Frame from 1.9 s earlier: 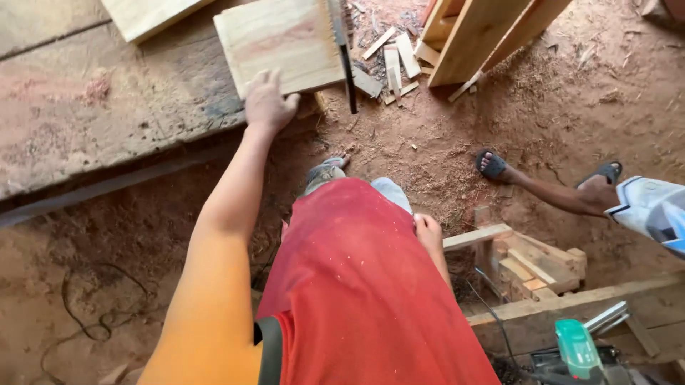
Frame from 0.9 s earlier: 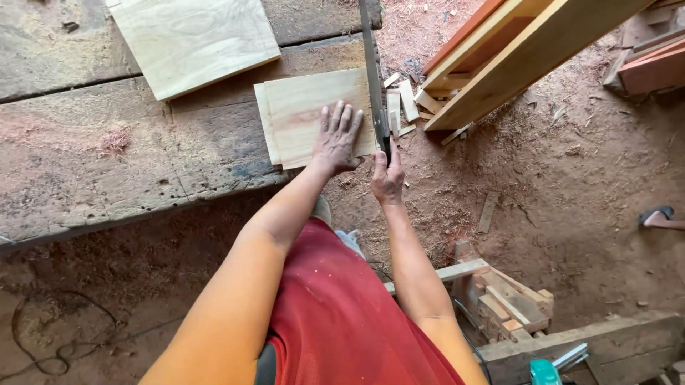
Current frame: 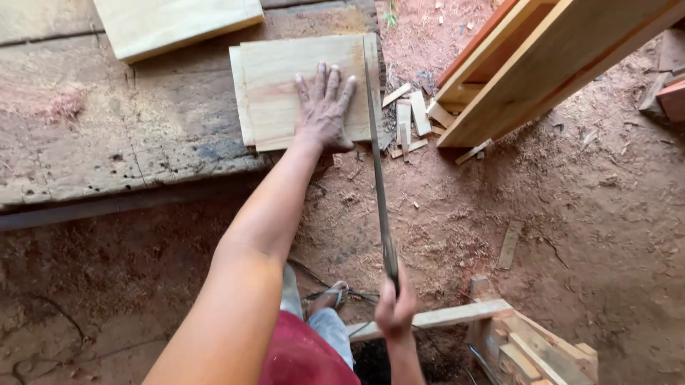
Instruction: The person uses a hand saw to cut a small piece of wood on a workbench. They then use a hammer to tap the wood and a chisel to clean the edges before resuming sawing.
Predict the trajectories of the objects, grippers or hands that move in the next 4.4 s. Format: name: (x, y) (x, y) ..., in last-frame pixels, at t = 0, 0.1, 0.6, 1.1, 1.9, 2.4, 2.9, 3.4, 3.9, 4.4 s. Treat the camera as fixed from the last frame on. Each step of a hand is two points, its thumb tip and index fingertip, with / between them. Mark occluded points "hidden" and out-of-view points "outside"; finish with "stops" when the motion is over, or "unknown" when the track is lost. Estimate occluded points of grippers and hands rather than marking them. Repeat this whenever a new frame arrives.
hand saw with black handle: (381, 192) (378, 112) (379, 144) (378, 122) (378, 118) (376, 155) (375, 132) (370, 46) (376, 156) (373, 136)
notched wooden board with reddish streak: (304, 92) (307, 94) (307, 107) (303, 106) (305, 105) (303, 89) stops
right hand: (390, 284)/(398, 261) (382, 196)/(386, 173) (386, 215)/(399, 187) (384, 181)/(378, 179) (380, 167)/(389, 147) (384, 252)/(379, 236) (381, 233)/(380, 214) (374, 104)/(391, 90) (387, 246)/(392, 222) (382, 229)/(382, 210)

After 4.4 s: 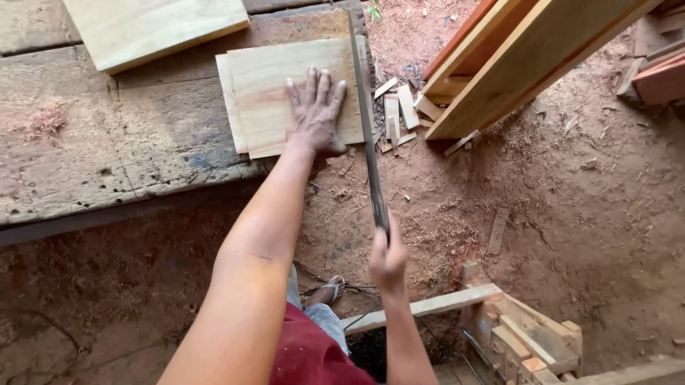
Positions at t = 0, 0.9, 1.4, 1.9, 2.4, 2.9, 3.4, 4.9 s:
hand saw with black handle: (369, 144) (361, 64) (375, 172) (366, 91) (363, 59) (365, 89) (372, 183) (370, 140)
right hand: (380, 233)/(379, 213) (369, 147)/(371, 132) (385, 266)/(392, 242) (372, 166)/(382, 147) (368, 107)/(376, 89) (370, 170)/(372, 151) (386, 277)/(393, 254) (382, 223)/(390, 201)

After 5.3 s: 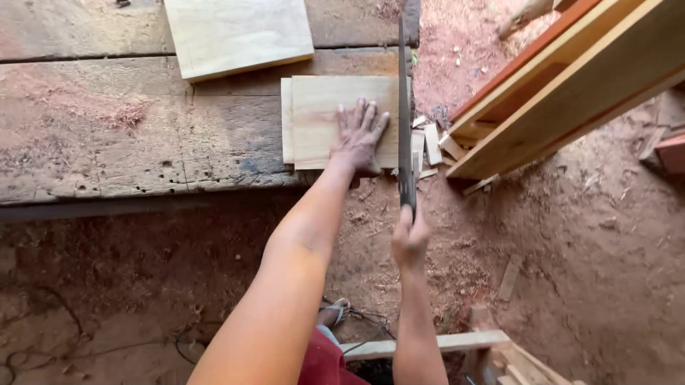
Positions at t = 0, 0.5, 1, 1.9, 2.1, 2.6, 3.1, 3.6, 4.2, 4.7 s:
hand saw with black handle: (405, 126) (406, 67) (406, 83) (406, 85) (408, 198) (406, 135) (404, 51) (406, 61) (406, 87) (405, 182)
left hand: (375, 176)/(387, 116) (378, 175)/(388, 111) (378, 176)/(387, 114) (379, 158)/(390, 109) (386, 177)/(390, 110) stops
right hand: (396, 208)/(402, 195) (413, 131)/(420, 117) (406, 155)/(413, 145) (409, 156)/(421, 142) (411, 283)/(419, 265) (401, 216)/(405, 200) (409, 116)/(412, 111) (412, 121)/(419, 111) (406, 153)/(414, 142) (407, 267)/(412, 248)

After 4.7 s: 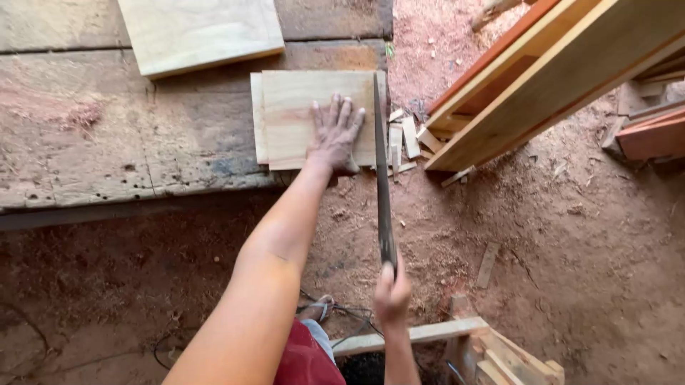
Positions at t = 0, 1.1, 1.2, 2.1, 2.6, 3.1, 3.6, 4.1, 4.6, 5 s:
hand saw with black handle: (383, 182) (397, 156) (419, 206) (388, 130) (420, 263) (408, 355) (418, 377) (419, 366) (434, 306) (447, 199)
notched wooden board with reddish streak: (318, 120) (318, 117) (319, 116) (315, 117) (325, 114) (307, 111) (324, 117) (329, 113) (344, 61) (324, 61)
left hand: (360, 175)/(362, 109) (357, 171)/(363, 110) (362, 175)/(365, 107) (358, 174)/(362, 109) (358, 165)/(374, 118) (343, 190)/(356, 173) (337, 175)/(332, 123) (325, 174)/(343, 117) (335, 52)/(348, 36) (317, 47)/(325, 45)
right hand: (388, 268)/(392, 248) (405, 239)/(409, 224) (416, 286)/(420, 267) (391, 199)/(392, 180) (418, 329)/(423, 314) outside outside outside (402, 366)/(425, 357) (439, 327)/(463, 291)

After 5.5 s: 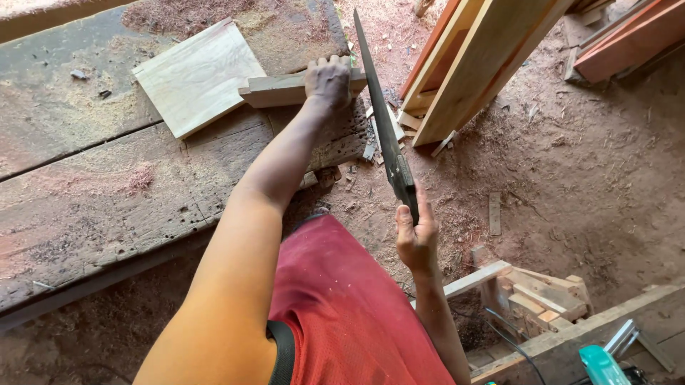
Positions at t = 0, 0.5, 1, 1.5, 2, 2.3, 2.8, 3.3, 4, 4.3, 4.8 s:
hand saw with black handle: (385, 128) (384, 129) (385, 147) (384, 167) (382, 149) (379, 89) (381, 143) (380, 169) (368, 72) (379, 166) (380, 122)
left hand: (341, 82)/(341, 69) (339, 77)/(341, 77) (339, 73)/(342, 79) (338, 79)/(342, 78) (336, 75)/(342, 80) (338, 76)/(342, 76) (339, 67)/(342, 72) (334, 62)/(343, 70) (338, 71)/(341, 76) (333, 67)/(342, 71) (330, 69)/(335, 68)
right hand: (404, 209)/(416, 181) (403, 215)/(410, 187) (407, 240)/(408, 216) (406, 266)/(411, 240) (399, 240)/(403, 216) (386, 142)/(391, 122) (392, 221)/(396, 196) (399, 269)/(404, 247) (375, 115)/(379, 96) (399, 260)/(403, 237) (392, 177)/(391, 158)

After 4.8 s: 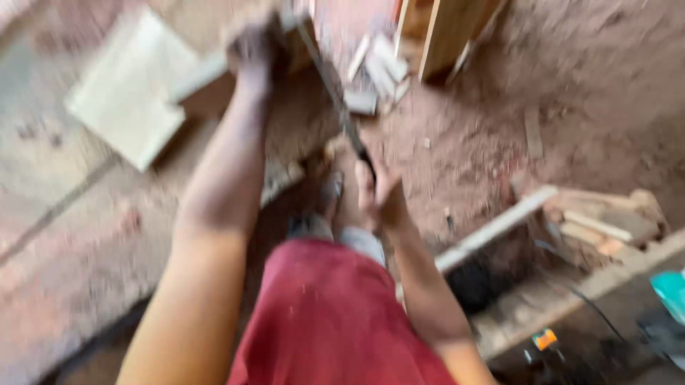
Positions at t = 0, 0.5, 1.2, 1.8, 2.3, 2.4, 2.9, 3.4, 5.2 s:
hand saw with black handle: (337, 102) (355, 146) (349, 135) (330, 97) (311, 50) (335, 106) (320, 80) (421, 186) outside
notched wooden board with reddish streak: (241, 73) (238, 67) (236, 62) (240, 69) (236, 69) (239, 70) (239, 73) (252, 98) hidden
left hand: (269, 36)/(275, 32) (264, 28)/(275, 30) (274, 25)/(275, 22) (268, 36)/(278, 35) (276, 33)/(272, 28) (273, 27)/(279, 36) (267, 26)/(276, 34) (299, 70)/(294, 76) (376, 188)/(373, 173)
right hand: (368, 169)/(364, 143) (404, 265)/(408, 234) (398, 251)/(398, 220) (365, 185)/(364, 158) (341, 117)/(339, 86) (366, 183)/(357, 156) (344, 143)/(344, 107) (435, 263)/(442, 243) outside

